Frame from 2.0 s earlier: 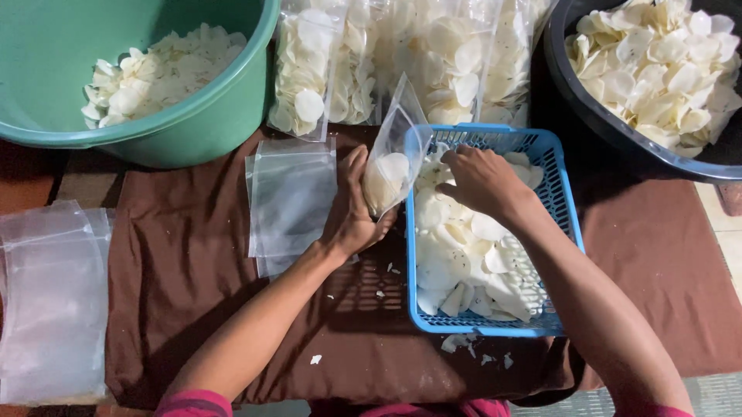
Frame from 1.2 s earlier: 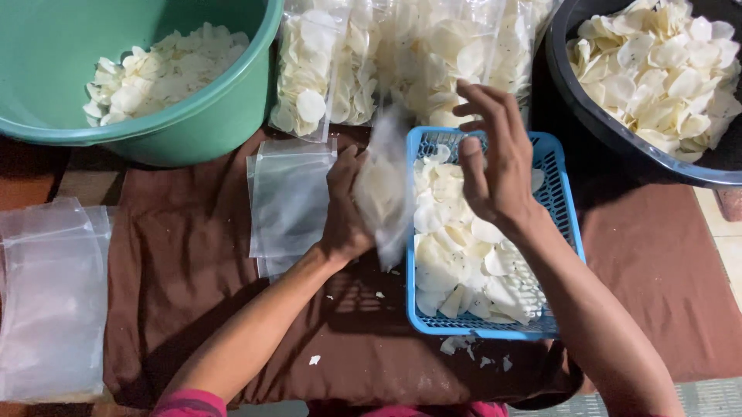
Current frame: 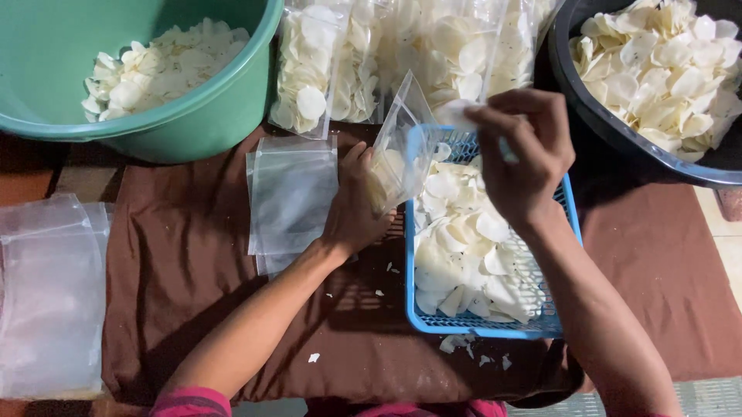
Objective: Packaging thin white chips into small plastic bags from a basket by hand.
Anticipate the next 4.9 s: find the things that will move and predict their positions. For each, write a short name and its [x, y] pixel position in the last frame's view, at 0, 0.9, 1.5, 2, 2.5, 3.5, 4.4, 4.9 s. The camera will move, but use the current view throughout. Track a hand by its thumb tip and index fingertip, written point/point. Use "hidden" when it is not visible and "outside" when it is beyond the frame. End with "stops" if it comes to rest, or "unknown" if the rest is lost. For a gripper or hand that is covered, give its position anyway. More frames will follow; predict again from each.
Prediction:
right hand: [482, 109]/[464, 107] [459, 206]/[469, 186] [445, 204]/[459, 187] [432, 152]/[442, 101] [427, 183]/[428, 166] [451, 134]/[438, 81] [443, 188]/[436, 160] [431, 154]/[450, 118]

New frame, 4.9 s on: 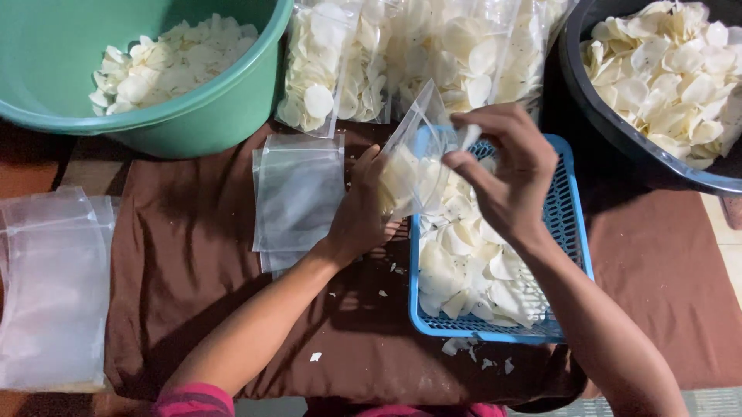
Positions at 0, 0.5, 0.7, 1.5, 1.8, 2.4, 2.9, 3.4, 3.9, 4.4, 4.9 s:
clear plastic bag partly filled with chips: [410, 156] [405, 148] [398, 138] [400, 142] [403, 144] stops
left hand: [401, 209]/[385, 154] [399, 205]/[376, 152] [399, 196]/[373, 145] [404, 198]/[377, 148] [403, 199]/[378, 146] [404, 198]/[377, 148] [393, 201]/[375, 149] [402, 200]/[376, 150] [409, 201]/[380, 147] [410, 200]/[383, 150] [394, 187]/[384, 150]
right hand: [438, 154]/[457, 117] [479, 111]/[471, 85] [491, 113]/[499, 96] [461, 187]/[465, 147] [504, 309]/[500, 213] [482, 162]/[477, 123] [484, 146]/[480, 143] [477, 115]/[461, 112] [472, 160]/[471, 148] [466, 172]/[461, 156] [468, 186]/[469, 163]

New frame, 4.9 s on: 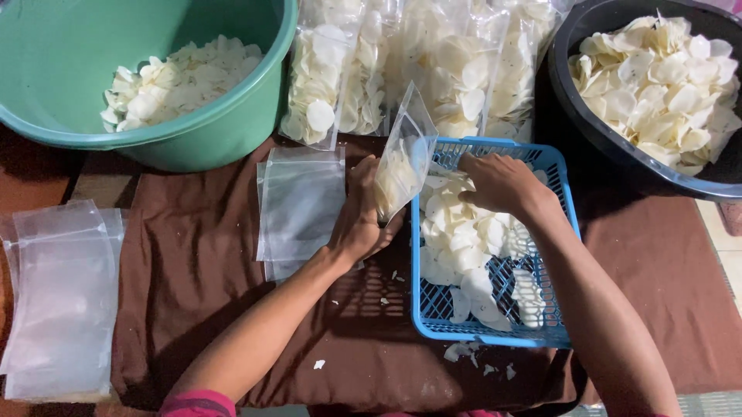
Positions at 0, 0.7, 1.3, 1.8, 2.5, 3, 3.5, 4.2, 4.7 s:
thin white chip: hidden hidden [477, 127] [432, 149] hidden hidden hidden hidden hidden
left hand: [393, 195]/[383, 161] [368, 176]/[386, 163] [398, 207]/[386, 163] [398, 208]/[388, 162] [402, 209]/[382, 162] [395, 216]/[383, 162] [402, 210]/[384, 160] [403, 212]/[384, 165] [395, 211]/[385, 163]
right hand: [466, 195]/[466, 173] [469, 195]/[472, 179] [486, 112]/[484, 97] [428, 146]/[436, 114] [455, 170]/[452, 164] [457, 133]/[427, 143] [435, 213]/[441, 178] [441, 195]/[444, 194] [439, 139]/[448, 138]

